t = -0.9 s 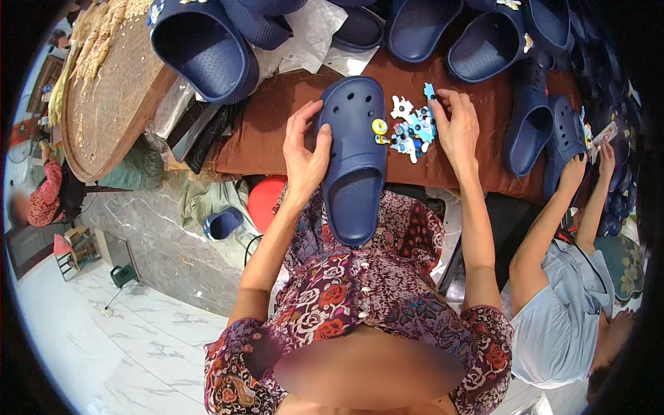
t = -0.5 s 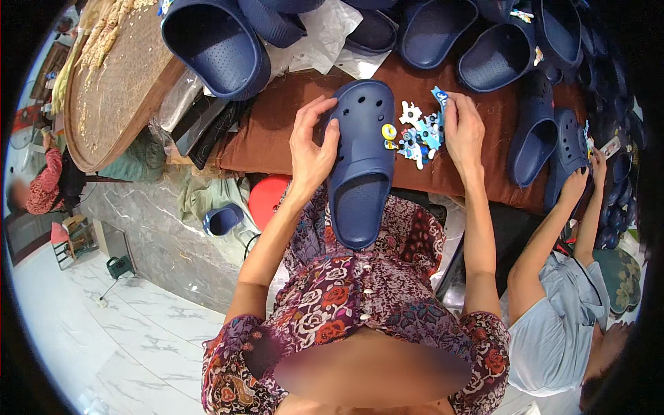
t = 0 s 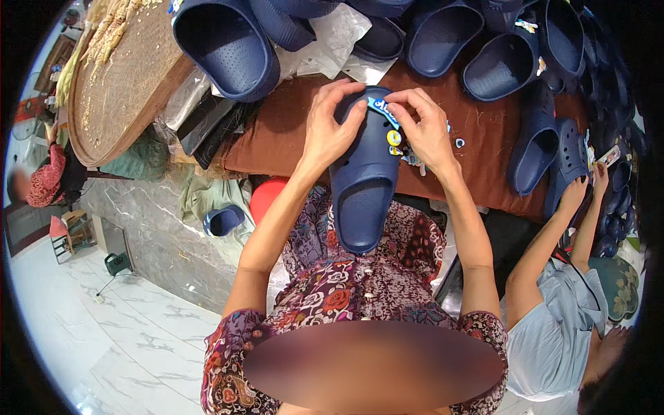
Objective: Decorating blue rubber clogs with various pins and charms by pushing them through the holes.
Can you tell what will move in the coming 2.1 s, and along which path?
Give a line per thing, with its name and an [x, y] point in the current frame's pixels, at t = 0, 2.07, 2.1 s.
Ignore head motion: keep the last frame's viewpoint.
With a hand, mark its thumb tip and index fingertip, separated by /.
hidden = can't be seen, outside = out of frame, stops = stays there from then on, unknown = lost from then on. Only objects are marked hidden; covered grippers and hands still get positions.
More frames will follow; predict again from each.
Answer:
right hand: [393, 106]/[389, 99] [398, 119]/[399, 109] [398, 123]/[398, 114]

